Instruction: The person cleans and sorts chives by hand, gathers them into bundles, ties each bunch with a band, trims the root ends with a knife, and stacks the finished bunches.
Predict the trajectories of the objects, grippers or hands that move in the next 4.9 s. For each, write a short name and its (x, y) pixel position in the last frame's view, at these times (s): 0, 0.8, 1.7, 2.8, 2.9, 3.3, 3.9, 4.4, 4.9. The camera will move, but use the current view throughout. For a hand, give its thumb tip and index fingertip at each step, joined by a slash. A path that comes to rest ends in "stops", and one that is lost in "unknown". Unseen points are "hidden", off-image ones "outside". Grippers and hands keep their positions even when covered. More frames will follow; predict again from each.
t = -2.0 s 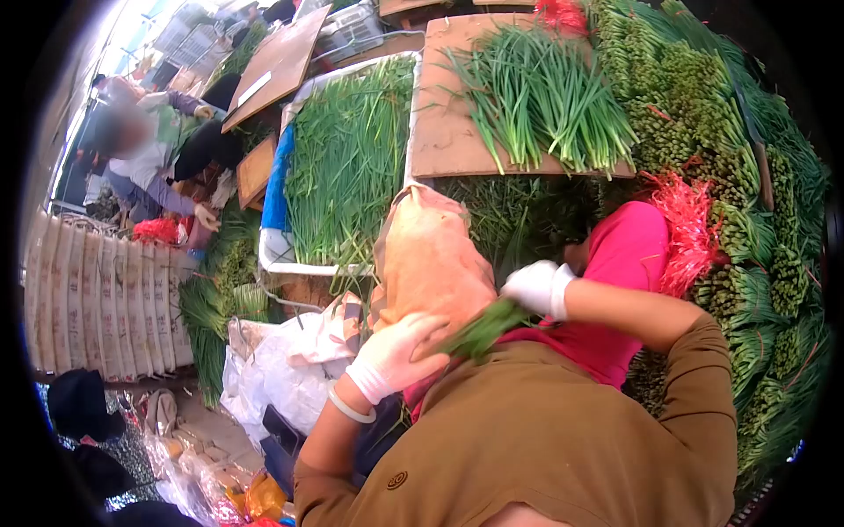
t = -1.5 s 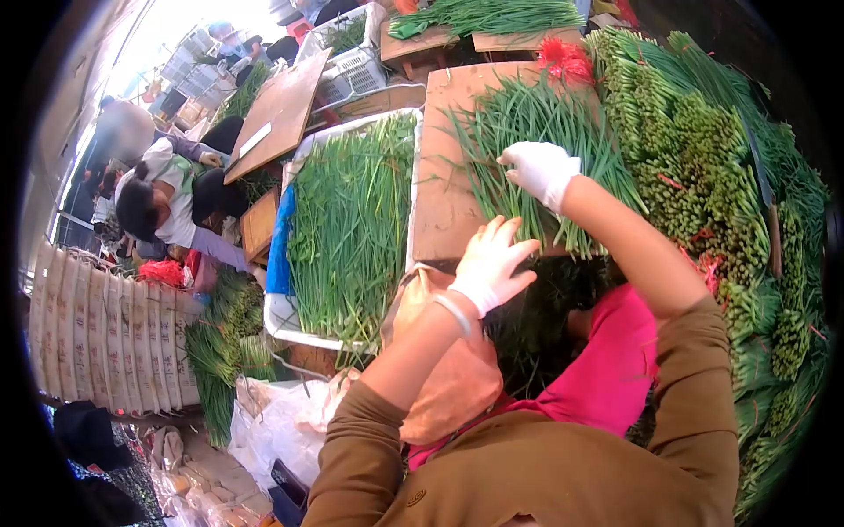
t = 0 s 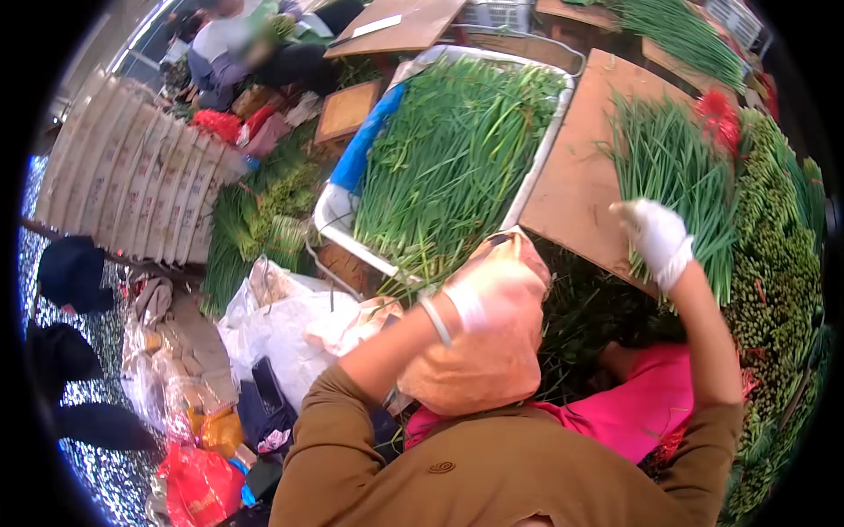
large bunch of green chives: (389, 211) (382, 182) (383, 163) (341, 290) (364, 307) (348, 391) (458, 476) hidden (715, 68)
left hand: (531, 305)/(536, 289) (389, 225)/(369, 220) (362, 220)/(354, 205) (343, 377)/(325, 340) (352, 404)/(325, 360) (356, 453)/(380, 416) (434, 484)/(465, 422) (602, 246)/(560, 116) (632, 195)/(614, 99)
right hand: (627, 226)/(621, 212) (543, 353)/(541, 350) (550, 349)/(547, 346) (497, 286)/(505, 234) (463, 269)/(479, 221) (581, 337)/(574, 344) (502, 333)/(473, 289) (597, 83)/(593, 51) (617, 77)/(627, 65)

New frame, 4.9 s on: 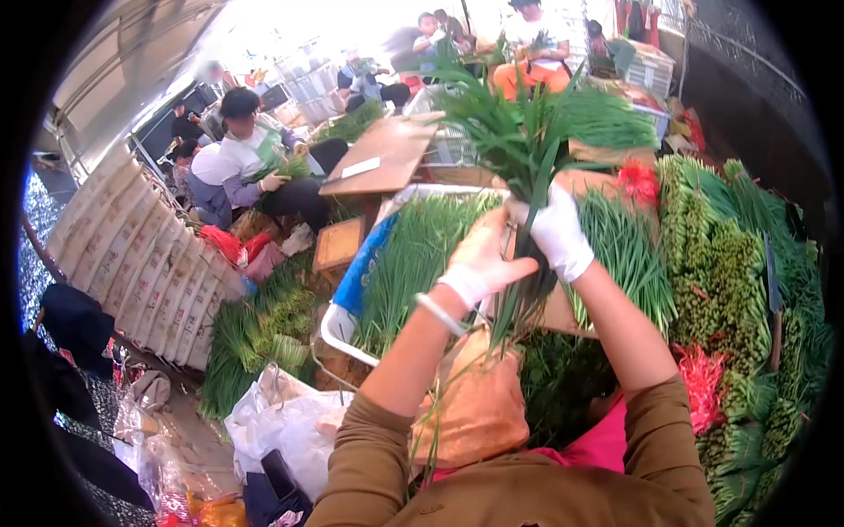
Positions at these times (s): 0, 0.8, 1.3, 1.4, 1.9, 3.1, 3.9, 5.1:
large bunch of green chives: (530, 184) (471, 347) (479, 387) (480, 401) (463, 407) (476, 415) (488, 420) (459, 414)
handful of long green chives: hidden hidden hidden hidden hidden (584, 384) (592, 368) (594, 387)
left hand: (531, 258)/(513, 211) (468, 344)/(490, 343) (470, 450)/(481, 419) (470, 464)/(484, 436) (463, 471)/(471, 445) (458, 462)/(458, 437) (468, 469)/(468, 439) (432, 447)/(441, 432)
right hand: (510, 200)/(518, 190) (475, 434)/(447, 423) (535, 346)/(513, 333) (526, 353)/(506, 342) (627, 263)/(614, 250) (576, 322)/(565, 333) (599, 291)/(588, 297) (601, 365)/(598, 356)

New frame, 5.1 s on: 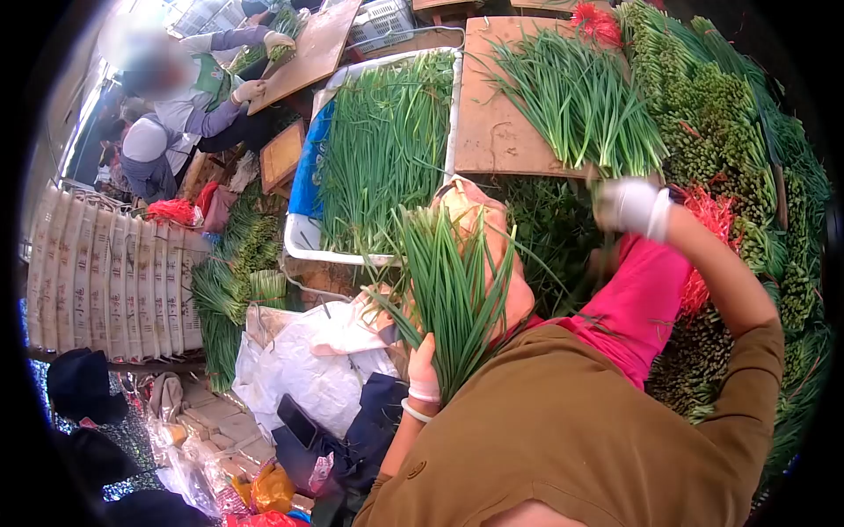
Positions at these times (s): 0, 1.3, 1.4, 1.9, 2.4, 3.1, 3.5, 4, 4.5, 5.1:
large bunch of green chives: (452, 290) (451, 276) (455, 280) (435, 290) (419, 300) (393, 284) (393, 279) (415, 289) (414, 291) (409, 285)
handful of long green chives: (600, 231) hidden hidden (540, 238) (578, 207) (488, 312) (560, 246) (554, 210) (539, 206) (565, 239)
left hand: (432, 338)/(437, 316) (465, 349)/(453, 315) (462, 347)/(454, 313) (444, 347)/(447, 318) (435, 346)/(438, 325) (409, 329)/(428, 317) (411, 356)/(427, 346) (426, 362)/(440, 359) (411, 349)/(424, 344) (427, 359)/(434, 340)
right hand: (603, 203)/(596, 193) (504, 214)/(492, 220) (514, 193)/(503, 202) (501, 205)/(503, 214) (616, 104)/(610, 117) (460, 309)/(457, 302) (524, 208)/(521, 204) (550, 98)/(542, 109) (531, 105)/(514, 113) (512, 191)/(513, 190)

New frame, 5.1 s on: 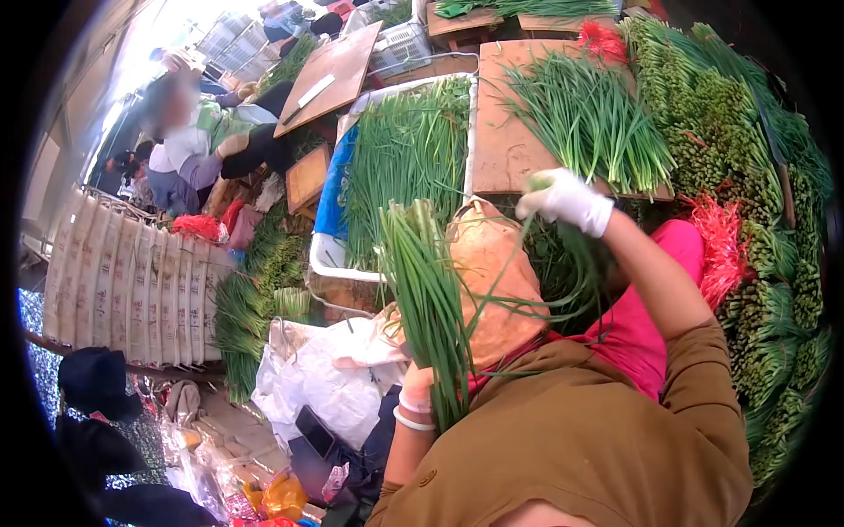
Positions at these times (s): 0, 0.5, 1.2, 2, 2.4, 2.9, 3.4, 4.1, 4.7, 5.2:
large bunch of green chives: (429, 296) (435, 290) (417, 294) (426, 290) (411, 298) (430, 293) (439, 289) (435, 301) (456, 295) (465, 304)
handful of long green chives: (574, 250) (535, 280) (559, 250) (552, 249) (587, 181) (549, 256) (542, 264) (592, 217) (562, 264) (543, 294)
left hand: (444, 366)/(452, 349) (448, 355)/(456, 334) (435, 358)/(441, 335) (450, 356)/(448, 331) (433, 360)/(435, 329) (443, 353)/(453, 341) (461, 349)/(454, 326) (443, 362)/(459, 342) (470, 306)/(474, 290) (461, 303)/(469, 292)
right hand: (523, 207)/(524, 206) (486, 274)/(495, 263) (512, 219)/(525, 219) (481, 186)/(470, 183) (606, 72)/(598, 76) (493, 190)/(491, 190) (469, 202)/(467, 200) (569, 134)/(558, 127) (532, 216)/(521, 195) (509, 247)/(507, 252)

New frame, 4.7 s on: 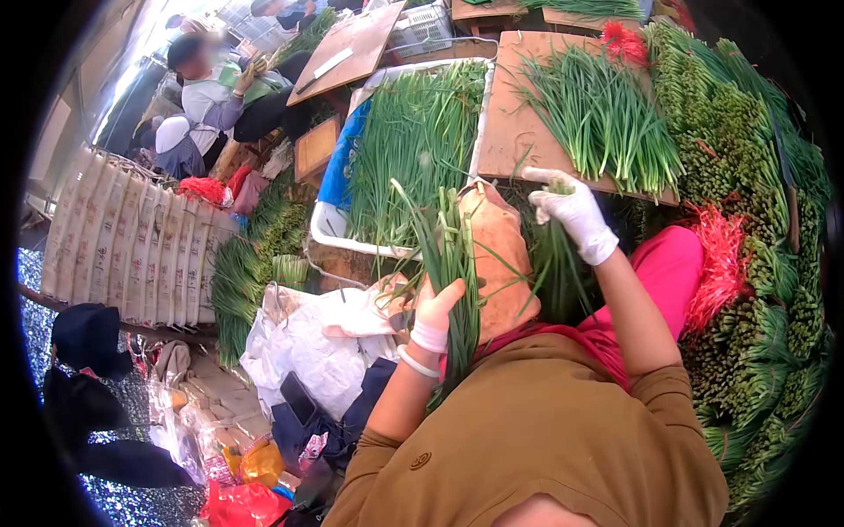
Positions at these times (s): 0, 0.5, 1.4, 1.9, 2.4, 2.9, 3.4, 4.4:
large bunch of green chives: (448, 270) (456, 280) (427, 282) (410, 249) (374, 287) (441, 264) (432, 275) (452, 279)
handful of long green chives: (557, 250) (533, 278) (524, 241) (499, 277) (501, 271) (446, 161) (506, 30) (559, 99)
left hand: (461, 282)/(467, 268) (452, 279)/(462, 269) (431, 297)/(439, 277) (427, 251)/(427, 236) (362, 256)/(371, 253) (455, 292)/(455, 288) (453, 301)/(451, 298) (471, 308)/(469, 296)
right hand: (531, 200)/(522, 178) (505, 229)/(503, 233) (510, 207)/(508, 199) (473, 247)/(473, 241) (476, 242)/(483, 236) (510, 29)/(505, 36) (566, 66)/(553, 61) (597, 118)/(603, 108)

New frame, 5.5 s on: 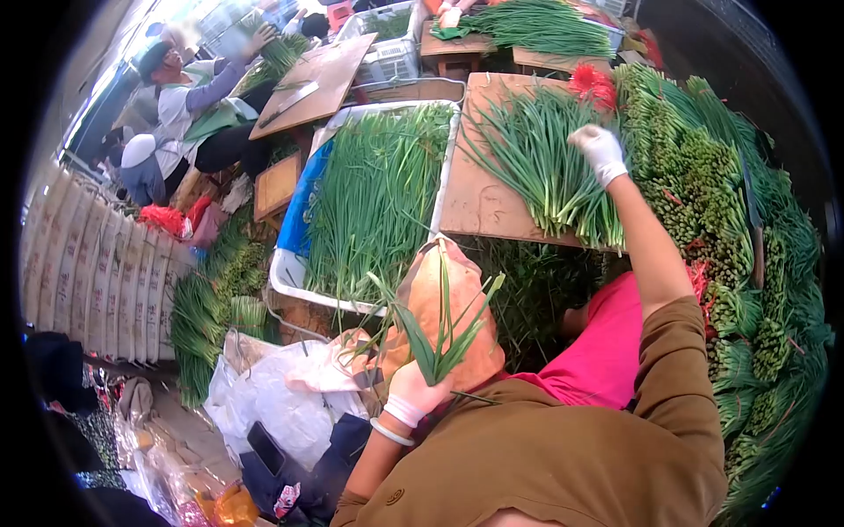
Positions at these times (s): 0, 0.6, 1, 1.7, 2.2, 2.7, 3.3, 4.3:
large bunch of green chives: (435, 345) (441, 342) (440, 338) (466, 371) (389, 345) (407, 340) (401, 356) (484, 338)
thin bunch of green chives: hidden hidden hidden hidden (567, 258) (494, 291) (576, 273) (542, 328)
left hand: (454, 374)/(455, 360) (453, 373)/(455, 359) (457, 367)/(458, 352) (471, 393)/(473, 376) (387, 359)/(397, 344) (414, 355)/(420, 338) (408, 358)/(413, 344) (497, 344)/(504, 325)
right hand: (573, 137)/(572, 138) (568, 174)/(568, 172) (600, 90)/(598, 94) (411, 246)/(397, 254) (512, 190)/(502, 194) (518, 222)/(501, 235) (616, 160)/(593, 165) (520, 307)/(514, 305)

